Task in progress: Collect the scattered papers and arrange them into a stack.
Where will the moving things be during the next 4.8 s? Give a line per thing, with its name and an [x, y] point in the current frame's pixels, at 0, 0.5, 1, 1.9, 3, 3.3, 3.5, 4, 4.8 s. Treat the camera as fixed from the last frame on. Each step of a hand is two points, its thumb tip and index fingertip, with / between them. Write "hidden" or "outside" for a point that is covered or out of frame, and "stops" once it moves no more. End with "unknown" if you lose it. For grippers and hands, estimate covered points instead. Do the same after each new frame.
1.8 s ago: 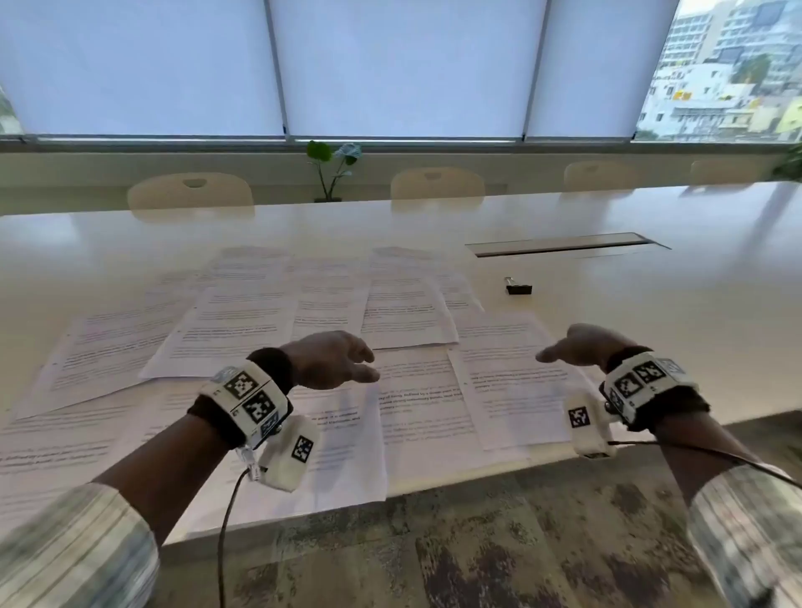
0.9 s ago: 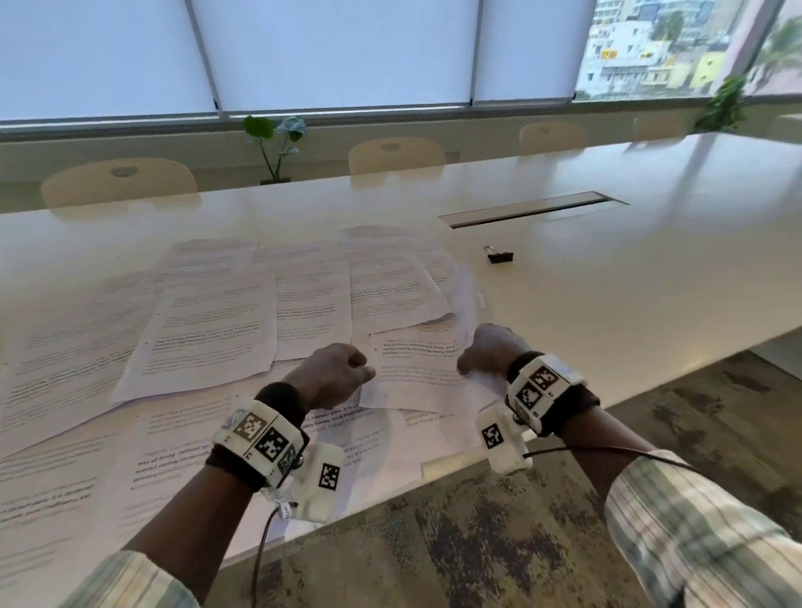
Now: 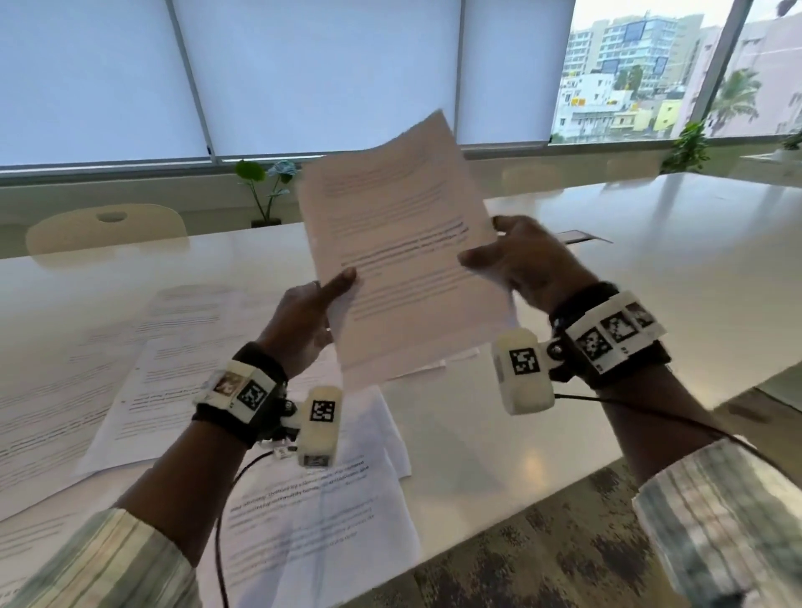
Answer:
stack of printed papers: [401, 251] [305, 289] [285, 321] [282, 346] [268, 291] [222, 291] [182, 291] [194, 299] [196, 318]
printed paper sheet: [390, 338] [390, 338] [394, 318] [336, 252] hidden hidden hidden hidden hidden
printed paper sheet: hidden hidden hidden hidden [360, 283] [360, 283] [356, 289] [374, 342] [326, 426]
left hand: [353, 275]/[363, 280] [274, 315]/[274, 307] [241, 337]/[243, 329] [241, 339]/[249, 323] [232, 310]/[223, 305] [193, 310]/[192, 306] [156, 312]/[155, 306] [170, 320]/[171, 310] [157, 344]/[164, 333]
right hand: [459, 269]/[459, 246] [421, 327]/[450, 325] [436, 333]/[446, 324] [394, 249]/[394, 251] [313, 310]/[319, 298] [349, 305]/[343, 303] [380, 321]/[381, 318] [401, 362]/[401, 363] [370, 433]/[413, 418]

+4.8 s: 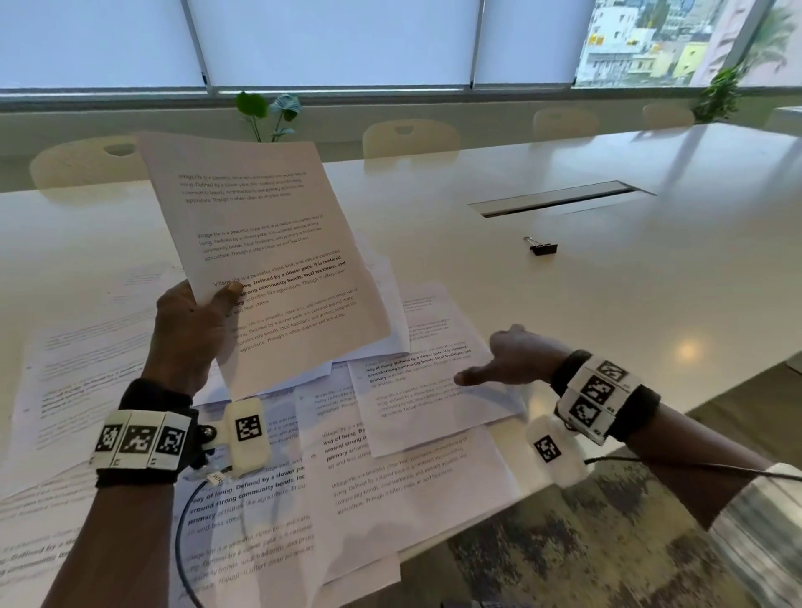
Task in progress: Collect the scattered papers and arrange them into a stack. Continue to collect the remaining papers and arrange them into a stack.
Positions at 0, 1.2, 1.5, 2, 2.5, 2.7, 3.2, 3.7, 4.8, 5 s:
stack of printed papers: [269, 257] [289, 291] [298, 277] [350, 248] [351, 195] [344, 178] [341, 208] [422, 251] [517, 285] [517, 285]
printed paper sheet: [426, 370] [476, 256] [492, 137] [364, 190] hidden hidden hidden hidden hidden hidden
left hand: [239, 283]/[242, 271] [243, 303]/[246, 296] [256, 282]/[261, 267] [320, 272]/[331, 263] [287, 205]/[303, 203] [293, 197]/[292, 200] [300, 232]/[285, 228] [393, 260]/[396, 253] [206, 313]/[214, 314] [188, 341]/[196, 353]
right hand: [455, 378]/[488, 365] [525, 252]/[536, 259] [550, 143]/[561, 143] [421, 211]/[413, 236] [414, 212]/[417, 210] [408, 210]/[414, 205] [405, 231]/[409, 222] [485, 248]/[484, 240] [401, 280]/[418, 275] [372, 321]/[381, 312]

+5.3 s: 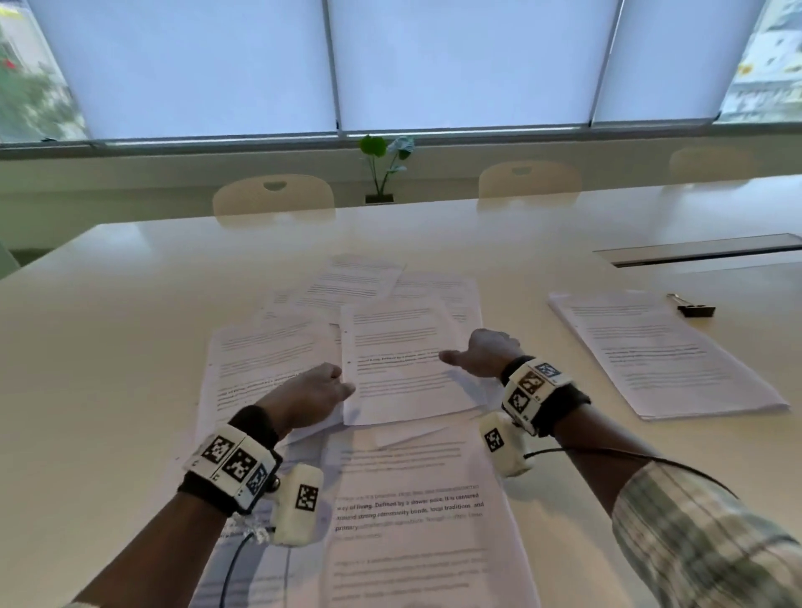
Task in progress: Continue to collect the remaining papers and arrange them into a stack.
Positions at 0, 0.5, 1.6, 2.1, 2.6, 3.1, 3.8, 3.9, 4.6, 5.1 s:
bundle of printed papers: [401, 357] [419, 343] [248, 297] [238, 317] [286, 298] [290, 309] [278, 314] [276, 313] [287, 321] [324, 354]
loose printed sheets: [426, 514] [426, 514] [426, 514] [458, 441] [520, 442] [455, 495] [456, 444] [458, 441] [466, 400] [524, 310]
loose printed sheets: [263, 552] [263, 552] [263, 552] [320, 543] outside stops
left hand: [353, 383]/[347, 382] [348, 387]/[341, 375] [206, 315]/[208, 291] [195, 332]/[198, 306] [238, 313]/[241, 289] [249, 319]/[252, 298] [234, 323]/[239, 301] [232, 321]/[237, 299] [242, 328]/[245, 310] [278, 356]/[277, 329]
right hand: [441, 351]/[475, 356] [468, 356]/[486, 352] [343, 496]/[348, 451] [365, 556]/[355, 535] [542, 449]/[573, 445] [458, 482]/[508, 478] [466, 425]/[487, 409] [469, 421]/[494, 388] [489, 384]/[499, 393] [566, 268]/[581, 275]

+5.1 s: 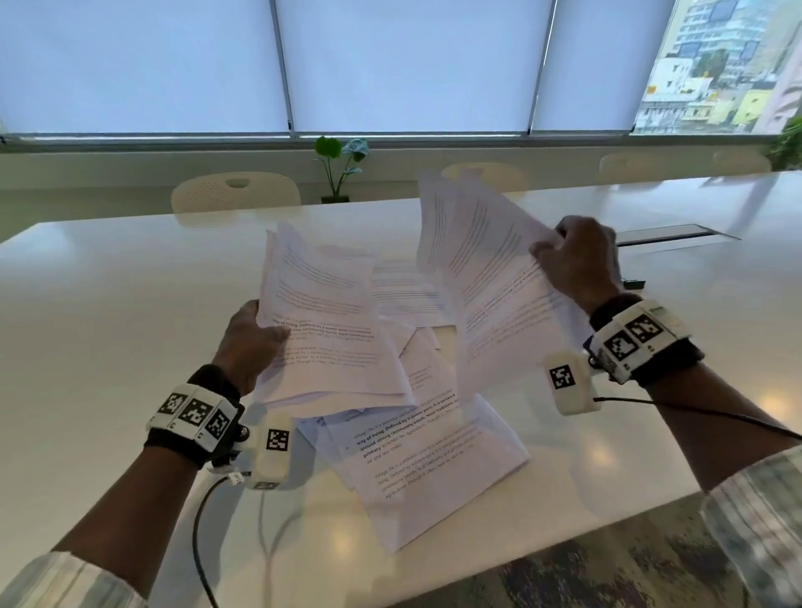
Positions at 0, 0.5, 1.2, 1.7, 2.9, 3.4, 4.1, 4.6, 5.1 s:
bundle of printed papers: [332, 326] [395, 298] [363, 233] [348, 263] [225, 252] [217, 257] [270, 292] [329, 323] [348, 320]
loose printed sheets: [420, 451] [420, 451] [420, 451] [420, 451] [415, 430] [402, 452] [516, 399] [562, 350] [576, 220]
left hand: [287, 331]/[282, 308] [331, 321]/[330, 296] [299, 241]/[301, 242] [303, 267]/[286, 261] [220, 286]/[204, 277] [209, 288]/[192, 279] [249, 315]/[235, 306] [308, 341]/[293, 331] [320, 339]/[312, 320]
right hand: [540, 239]/[551, 245] [449, 285]/[461, 304] [411, 269]/[423, 253] [400, 279]/[408, 262] [435, 379]/[441, 364] [425, 380]/[427, 370] [510, 332]/[509, 329] [571, 309]/[577, 317] [592, 200]/[589, 218]

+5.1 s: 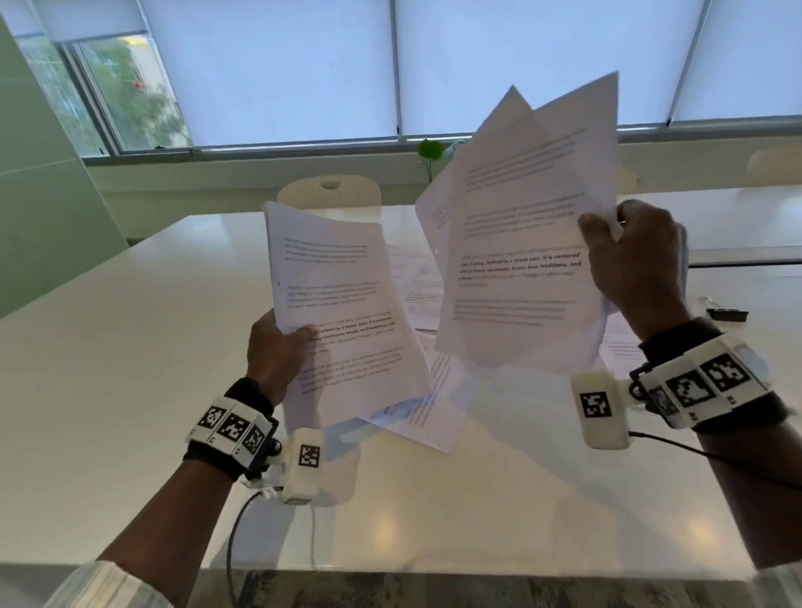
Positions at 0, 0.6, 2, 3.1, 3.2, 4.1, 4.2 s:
bundle of printed papers: [345, 313] [377, 294] [191, 299] [221, 254] [227, 249] [256, 247] [266, 247]
printed paper sheet: [432, 404] [432, 404] [354, 372] [410, 300] [417, 300] [435, 260] [438, 244]
left hand: [315, 327]/[313, 310] [317, 304]/[328, 311] [176, 312]/[169, 300] [209, 270]/[204, 263] [217, 266]/[213, 259] [243, 260]/[239, 248] [251, 261]/[249, 247]
right hand: [593, 209]/[599, 230] [449, 281]/[447, 282] [386, 346]/[398, 333] [460, 296]/[479, 300] [459, 298]/[483, 305] [472, 271]/[487, 268] [475, 253]/[490, 251]

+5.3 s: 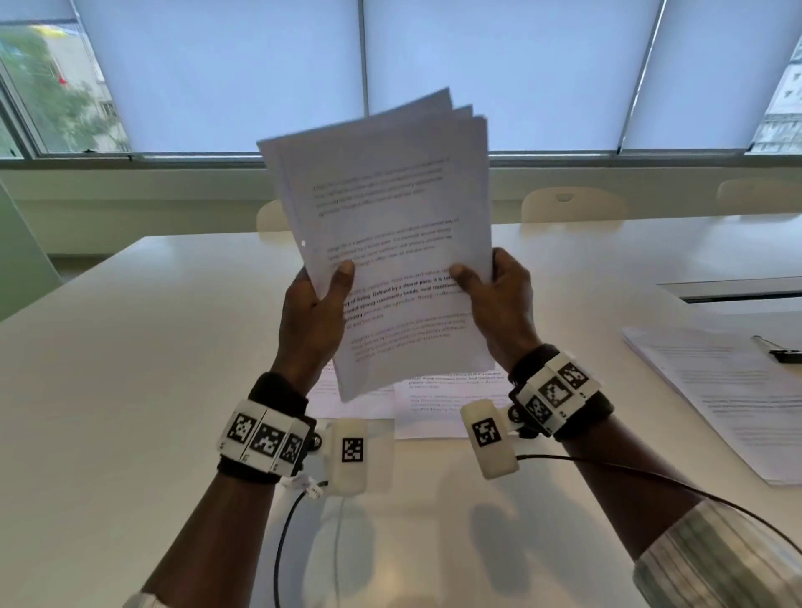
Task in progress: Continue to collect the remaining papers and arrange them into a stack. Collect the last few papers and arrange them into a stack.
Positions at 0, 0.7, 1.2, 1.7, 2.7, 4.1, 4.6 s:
bundle of printed papers: [388, 251] [417, 290] [649, 306] [763, 389] stops
printed paper sheet: [415, 312] [415, 312] [415, 312] [415, 312] [415, 312] [430, 401] [454, 464]
printed paper sheet: [445, 404] [445, 404] [445, 404] [445, 404] [445, 404] [646, 506] outside
left hand: [341, 258]/[350, 258] [411, 319]/[399, 312] [601, 341]/[606, 336] [726, 421]/[729, 414] [597, 347]/[590, 348] [417, 464]/[374, 452] [443, 577]/[392, 539]
right hand: [451, 267]/[462, 267] [501, 334]/[503, 336] [753, 347]/[748, 339] outside [694, 359]/[693, 358] [553, 515]/[505, 462] [587, 588]/[565, 550]

